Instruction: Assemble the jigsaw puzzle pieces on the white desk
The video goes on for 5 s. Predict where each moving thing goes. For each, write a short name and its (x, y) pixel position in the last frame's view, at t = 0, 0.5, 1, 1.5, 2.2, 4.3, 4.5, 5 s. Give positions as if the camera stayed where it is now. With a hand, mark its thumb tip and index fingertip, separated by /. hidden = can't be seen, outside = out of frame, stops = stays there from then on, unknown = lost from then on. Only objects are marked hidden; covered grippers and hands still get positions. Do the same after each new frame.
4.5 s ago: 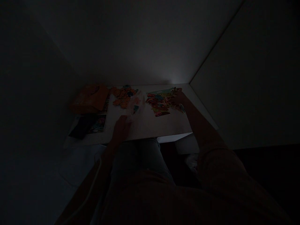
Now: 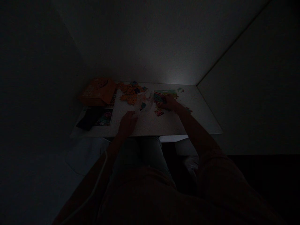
clear plastic bag: (143, 105) (138, 103) (131, 101) (131, 101) (132, 103) (143, 112) stops
bunch of red and orange puzzle pieces: hidden (158, 98) (151, 99) (152, 99) (150, 100) hidden hidden hidden
bunch of teal and green puzzle pieces: hidden (170, 116) (170, 116) (170, 116) hidden (173, 109) (172, 109) (186, 109)
left hand: (136, 117)/(137, 114) (132, 113)/(134, 113) (126, 113)/(130, 111) (127, 113)/(131, 112) (127, 112)/(132, 112) (140, 121)/(137, 114) stops

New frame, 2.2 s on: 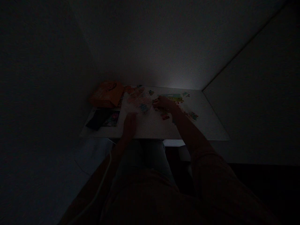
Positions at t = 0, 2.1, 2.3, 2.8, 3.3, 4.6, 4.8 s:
clear plastic bag: (139, 105) (149, 114) stops
bunch of teal and green puzzle pieces: hidden (179, 113) (177, 113) (192, 114) (191, 115) (198, 112) (195, 114)
left hand: (134, 114)/(138, 114) (146, 123)/(143, 116) stops
right hand: (153, 107)/(155, 102) (175, 118)/(177, 112) (173, 116)/(177, 110) (187, 117)/(191, 112) (185, 117)/(190, 113) (193, 114)/(199, 111) (191, 115)/(195, 112)

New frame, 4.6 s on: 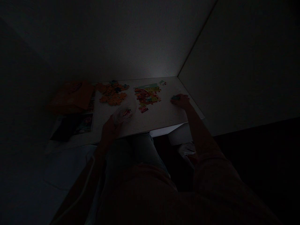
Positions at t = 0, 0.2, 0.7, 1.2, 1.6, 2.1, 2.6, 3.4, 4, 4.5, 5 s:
clear plastic bag: (125, 111) (125, 111) (125, 111) (125, 112) (131, 108) (129, 107) (122, 109) (114, 111) stops
bunch of teal and green puzzle pieces: (175, 99) (173, 101) (164, 102) (155, 105) (148, 108) (152, 89) hidden hidden hidden hidden hidden
green-edged section of puzzle pieces: (149, 90) (149, 90) (149, 90) (149, 90) (149, 90) hidden hidden hidden (148, 97) stops
left hand: (122, 120)/(120, 114) (123, 120)/(121, 116) (123, 121)/(120, 115) (123, 125)/(121, 113) (140, 116)/(128, 103) (120, 104)/(120, 104) (110, 102)/(108, 103) (104, 102)/(99, 105) stops
right hand: (172, 101)/(176, 97) (169, 103)/(172, 100) (160, 105)/(162, 102) unknown

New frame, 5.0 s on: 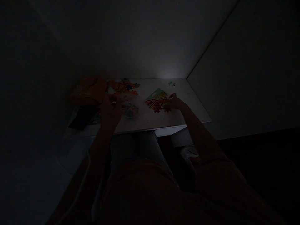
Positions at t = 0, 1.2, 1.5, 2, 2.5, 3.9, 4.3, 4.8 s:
green-edged section of puzzle pieces: (157, 96) (156, 95) (156, 95) (155, 91) (151, 98) stops

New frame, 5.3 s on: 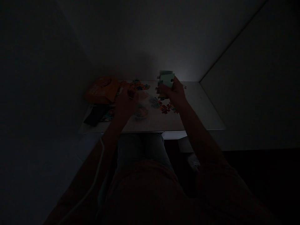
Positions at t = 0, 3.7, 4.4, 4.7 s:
clear plastic bag: (142, 106) (135, 107) stops
bunch of red and blue puzzle pieces: (165, 108) (174, 104) (175, 106) (172, 106)
left hand: (137, 93)/(134, 95) (125, 96)/(123, 97) (128, 95)/(125, 97) (128, 94)/(125, 96)
right hand: (158, 83)/(159, 78) (173, 108)/(177, 101) (174, 112)/(177, 104) unknown

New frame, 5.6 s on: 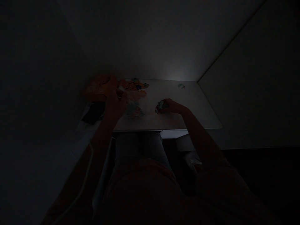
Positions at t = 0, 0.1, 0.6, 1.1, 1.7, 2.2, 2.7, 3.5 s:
bunch of red and blue puzzle pieces: (161, 106) (160, 108) (158, 110) (162, 99) hidden hidden hidden hidden
pale green puzzle piece: (181, 86) (181, 86) (181, 86) (181, 86) (181, 86) (181, 86) (169, 93) (170, 99)
right hand: (160, 111)/(160, 103) (159, 115)/(159, 106) (157, 116)/(157, 107) (154, 101)/(159, 92) (161, 91)/(160, 88) (175, 91)/(179, 88) (167, 95)/(172, 93) (167, 99)/(168, 96)

